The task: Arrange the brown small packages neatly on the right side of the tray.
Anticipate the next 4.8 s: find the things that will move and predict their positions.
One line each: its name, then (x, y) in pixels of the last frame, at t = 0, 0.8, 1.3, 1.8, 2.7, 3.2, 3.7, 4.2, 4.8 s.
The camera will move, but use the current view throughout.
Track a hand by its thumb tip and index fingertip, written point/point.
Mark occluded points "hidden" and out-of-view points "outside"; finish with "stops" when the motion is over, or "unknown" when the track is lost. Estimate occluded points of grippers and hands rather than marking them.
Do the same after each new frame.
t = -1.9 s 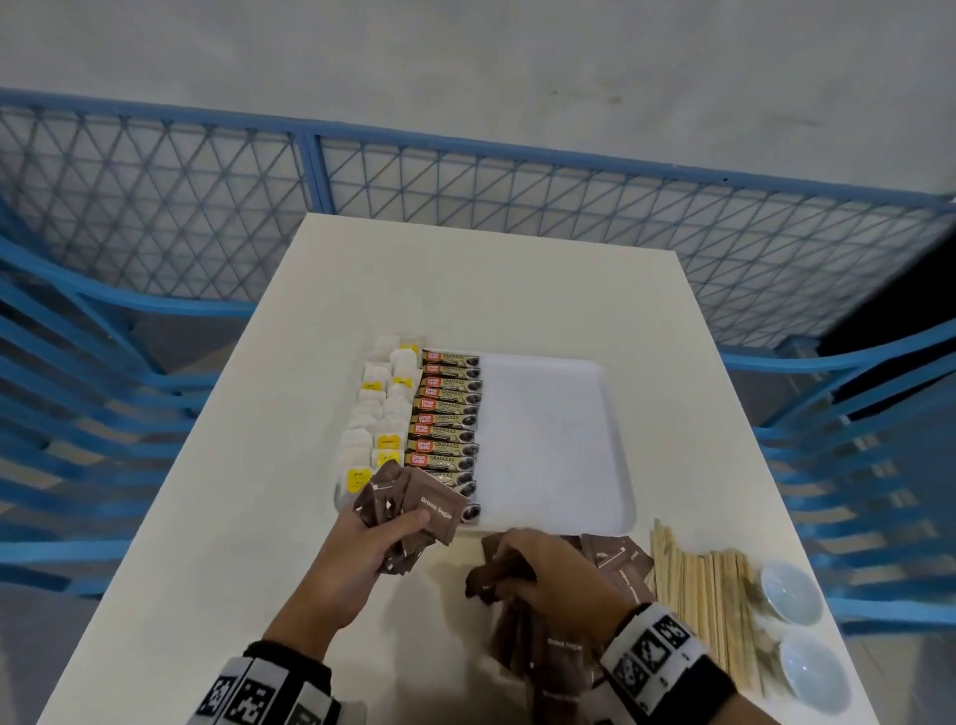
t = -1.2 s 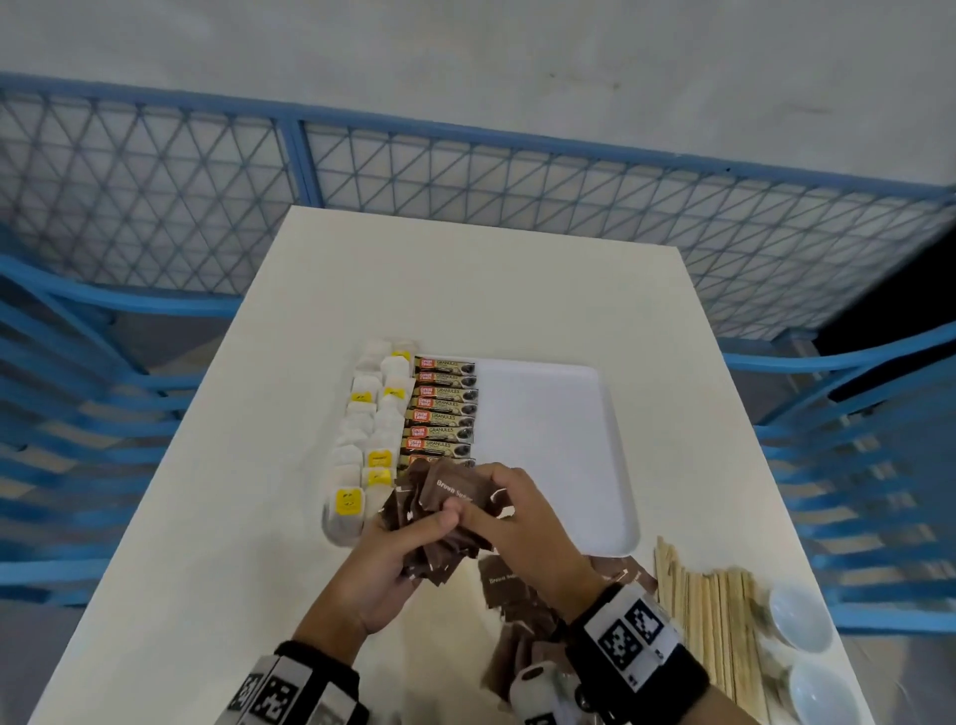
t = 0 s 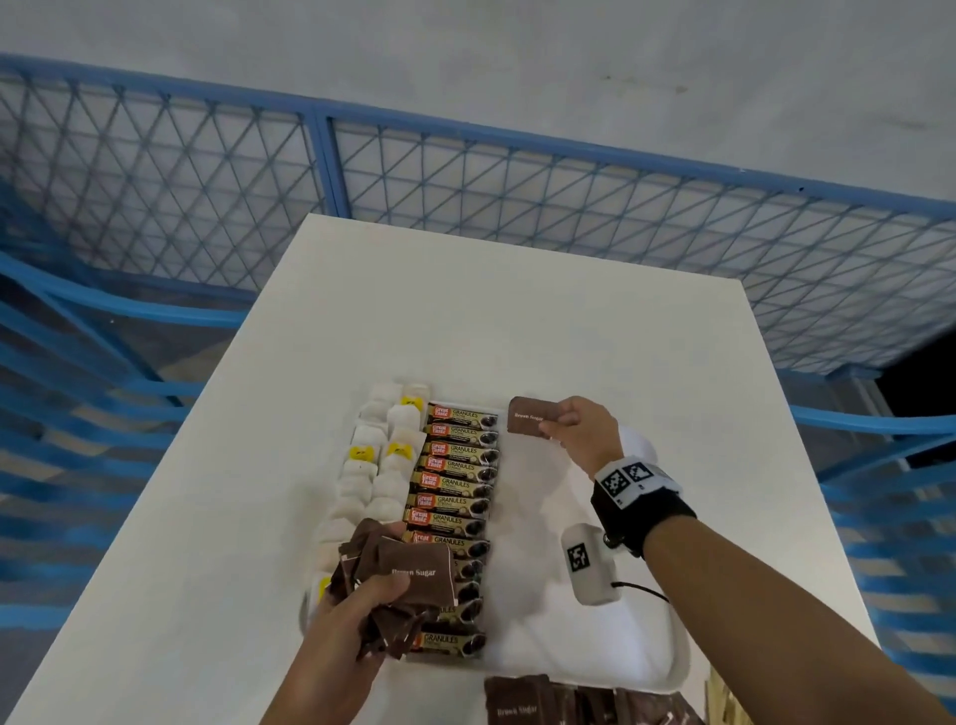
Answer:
bunch of brown sugar packets: (391, 583) (415, 560) (424, 558) (423, 562) (432, 553) (439, 552) (432, 560) (422, 557) (424, 554)
brown sugar packet: (415, 573) (436, 545) (457, 532) (541, 455) (564, 416) stops
brown sugar packet: hidden hidden hidden (432, 551) (442, 539) (451, 532) (493, 474) (531, 423) (518, 420)
left hand: (419, 583)/(415, 528) (430, 577)/(436, 516) (463, 572)/(458, 527) (447, 574)/(446, 529) (470, 569)/(463, 526) (462, 539)/(464, 513) (447, 551)/(449, 524) (437, 550)/(432, 520) (441, 545)/(435, 510)
right hand: (540, 426)/(552, 420) (510, 420)/(522, 427) (461, 546)/(471, 529) (547, 476)/(547, 454) (575, 423)/(600, 399) (480, 498)/(489, 514) (502, 489)/(508, 479) (543, 440)/(549, 433) (534, 429)/(545, 428)

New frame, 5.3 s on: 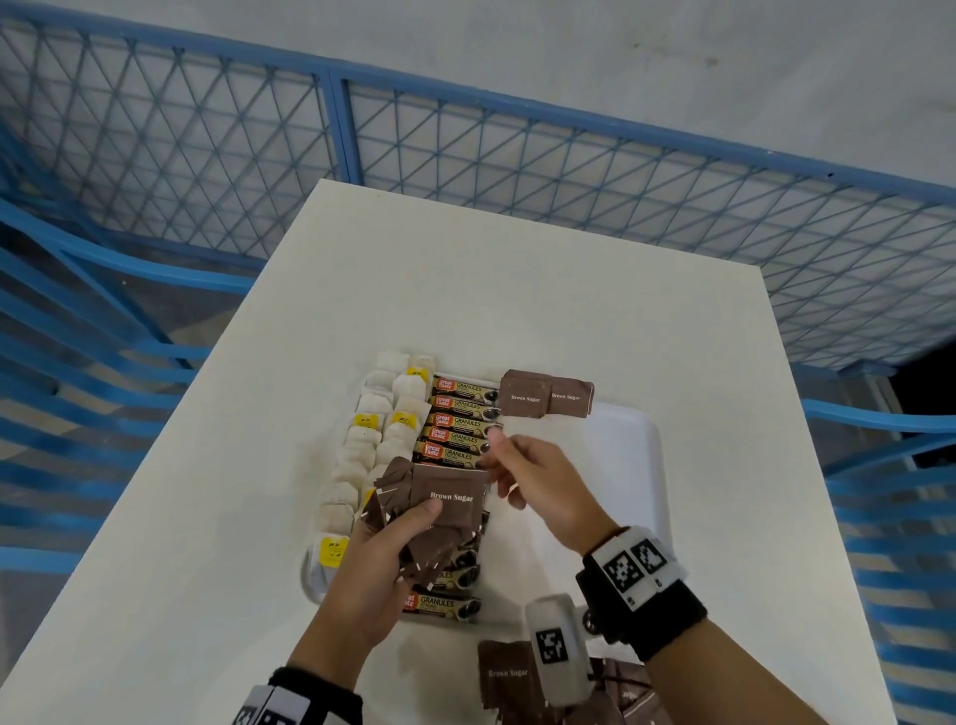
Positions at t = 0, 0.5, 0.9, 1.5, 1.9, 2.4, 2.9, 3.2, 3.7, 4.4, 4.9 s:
brown sugar packet: (448, 496) (457, 487) (549, 417) (572, 401) stops
brown sugar packet: hidden hidden (449, 517) (451, 515) (452, 513) (459, 505) (480, 466) (535, 405) (523, 402) stops
brown sugar packet: hidden hidden hidden hidden hidden hidden (436, 516) (434, 510) (429, 509) (444, 495) (491, 450)
left hand: (439, 503)/(438, 474) (440, 526)/(453, 489) (441, 524)/(442, 496) (439, 533)/(440, 492) (445, 521)/(438, 488) (449, 516)/(456, 494) (438, 519)/(438, 493) (434, 517)/(431, 491) (432, 517)/(433, 492) (442, 513)/(440, 477) (432, 525)/(435, 495)
right hand: (489, 430)/(481, 466) (466, 497)/(472, 494) (562, 437)/(563, 429) (585, 413)/(589, 409) (592, 412)/(602, 406) (472, 512)/(471, 513) (502, 485)/(499, 478) (544, 426)/(546, 421) (535, 415)/(545, 416) (445, 513)/(454, 512) (504, 477)/(501, 468)

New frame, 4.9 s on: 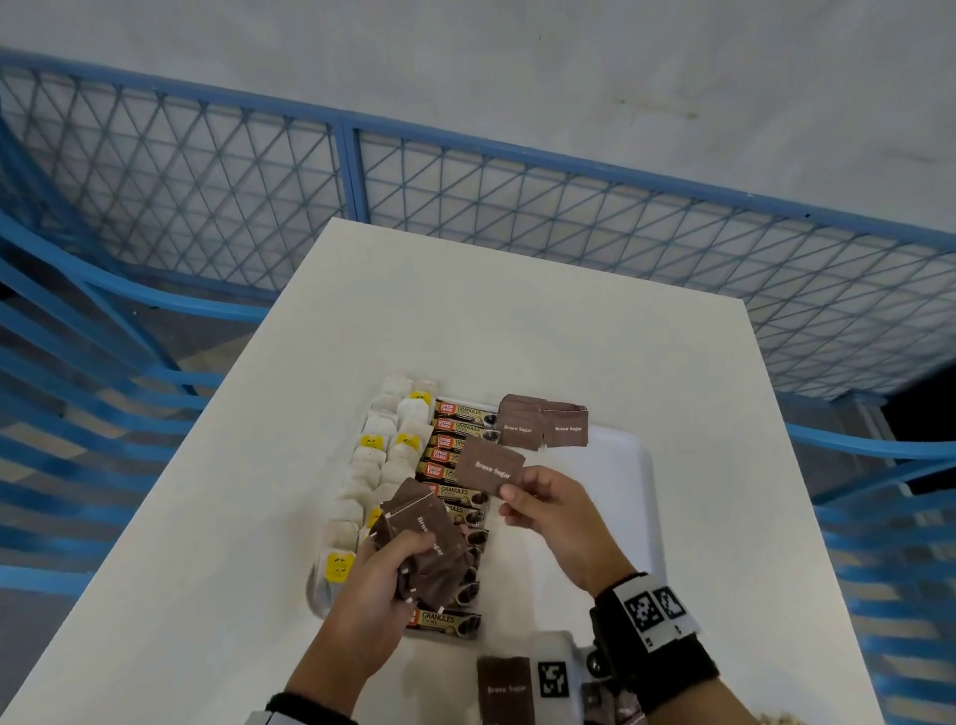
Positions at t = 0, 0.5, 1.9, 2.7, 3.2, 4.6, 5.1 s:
brown sugar packet: (490, 468) (574, 437) (566, 430) (566, 430) (566, 430) hidden hidden
brown sugar packet: hidden hidden (450, 504) (524, 436) stops
brown sugar packet: hidden hidden hidden (427, 513) (429, 510) (574, 446) (564, 445)
right hand: (502, 493)/(500, 485) (590, 453)/(589, 447) (458, 520)/(464, 515) (537, 449)/(541, 444) (533, 437)/(545, 434) (589, 459)/(598, 450) (579, 451)/(601, 441)

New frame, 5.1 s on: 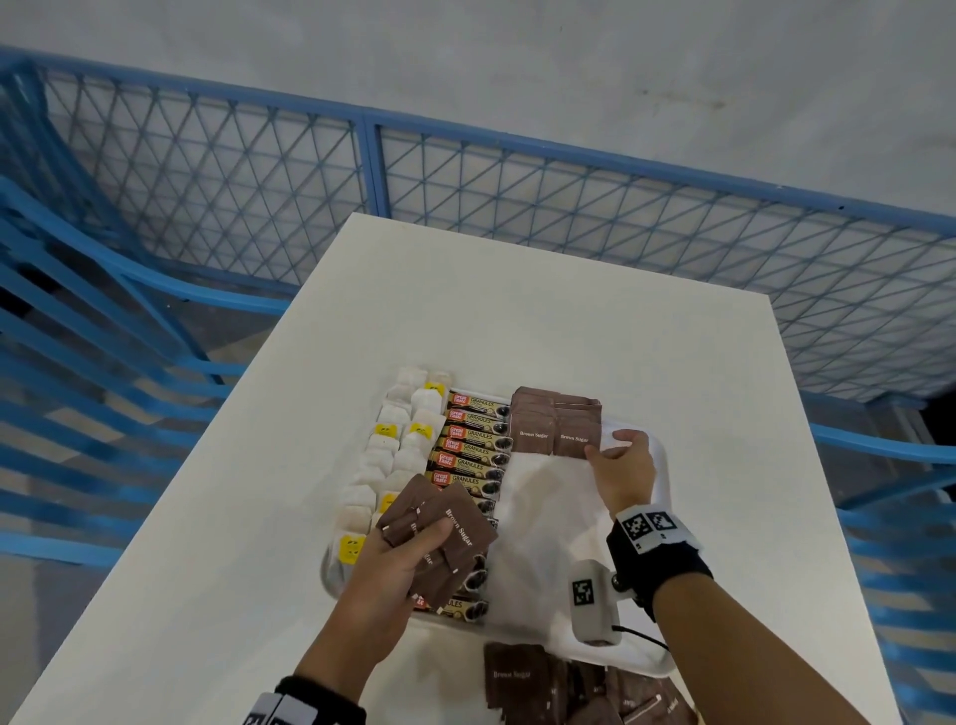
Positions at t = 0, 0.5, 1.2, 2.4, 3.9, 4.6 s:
bunch of brown sugar packets: (438, 537) (430, 537) (412, 544) (421, 545) (432, 555) (431, 551)
brown sugar packet: (460, 525) (458, 519) (526, 464) (532, 443) stops
brown sugar packet: hidden hidden hidden (433, 538) (583, 448) (580, 453)
left hand: (450, 525)/(452, 500) (449, 523)/(444, 485) (423, 543)/(432, 517) (443, 534)/(438, 507) stops
right hand: (591, 445)/(614, 435) (482, 510)/(482, 538) (532, 488)/(534, 476) (516, 445)/(520, 462) (592, 462)/(595, 465) (498, 503)/(491, 538)

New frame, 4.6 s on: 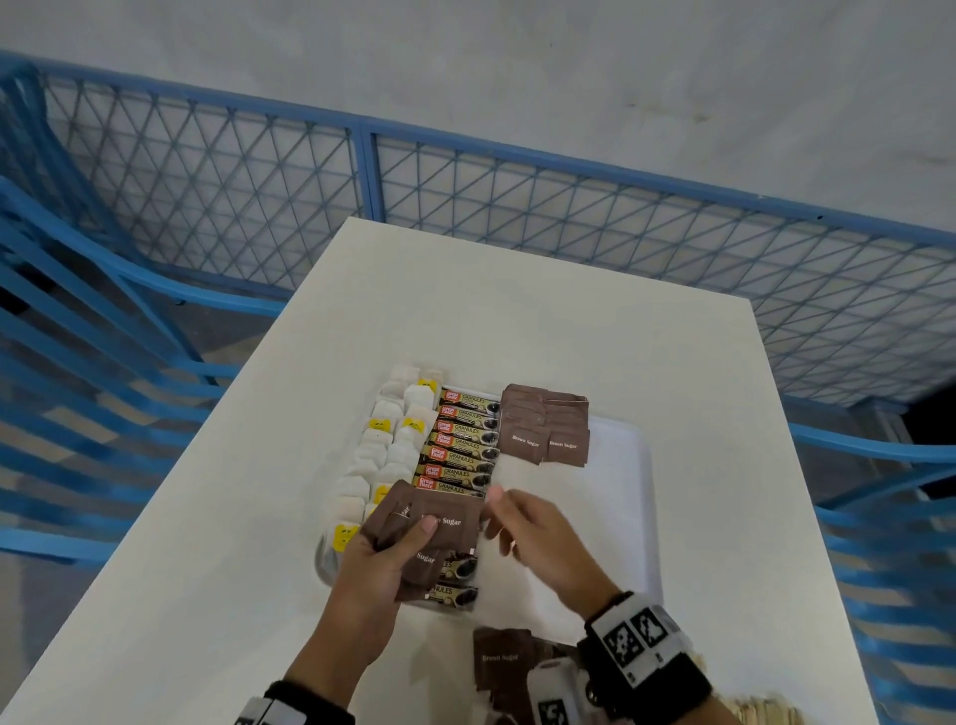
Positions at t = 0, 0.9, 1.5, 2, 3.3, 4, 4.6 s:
bunch of brown sugar packets: (423, 535) (409, 538) (410, 536) (411, 539) (435, 539) (459, 565) hidden
brown sugar packet: (447, 520) (530, 451) (521, 447) stops
brown sugar packet: hidden (422, 533) (426, 522) (440, 522) (566, 453) stops
brown sugar packet: hidden hidden hidden hidden (447, 518) (529, 494) (589, 464)
brown sugar packet: hidden hidden hidden hidden hidden (458, 565) (501, 490)
left hand: (434, 522)/(432, 497) (424, 534)/(428, 511) (426, 527)/(426, 493) (427, 515)/(425, 486) (435, 535)/(447, 516) (454, 548)/(485, 512) (504, 476)/(515, 468)
right hand: (487, 489)/(480, 525) (536, 467)/(544, 469) (531, 456)/(546, 456) (446, 534)/(458, 534) (583, 449)/(597, 447) (535, 509)/(530, 508) (590, 479)/(591, 471)

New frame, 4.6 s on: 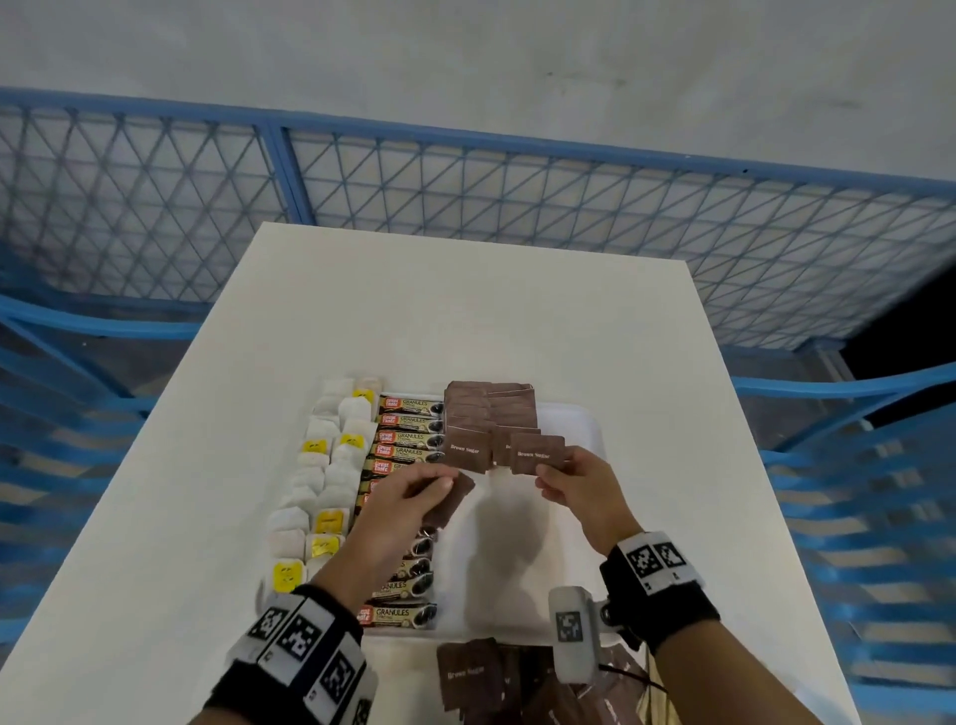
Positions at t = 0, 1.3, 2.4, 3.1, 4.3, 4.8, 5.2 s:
brown sugar packet: (538, 454) (517, 452) (514, 462) stops
brown sugar packet: (447, 498) (469, 457) (464, 466) stops
small stack of brown sugar packets: hidden hidden (500, 678) (492, 696) outside outside (439, 721)
few brown sugar packets: hidden hidden hidden hidden outside outside (488, 705)
left hand: (448, 483)/(458, 473) (473, 458)/(463, 429) (490, 696)/(503, 639) (465, 707)/(475, 684) outside/(443, 673) outside/(434, 712) outside/(478, 687)
right hand: (541, 470)/(541, 462) (524, 463)/(537, 451) (529, 690)/(531, 653) (547, 666)/(531, 658) outside/(457, 718) outside outside/(492, 700)

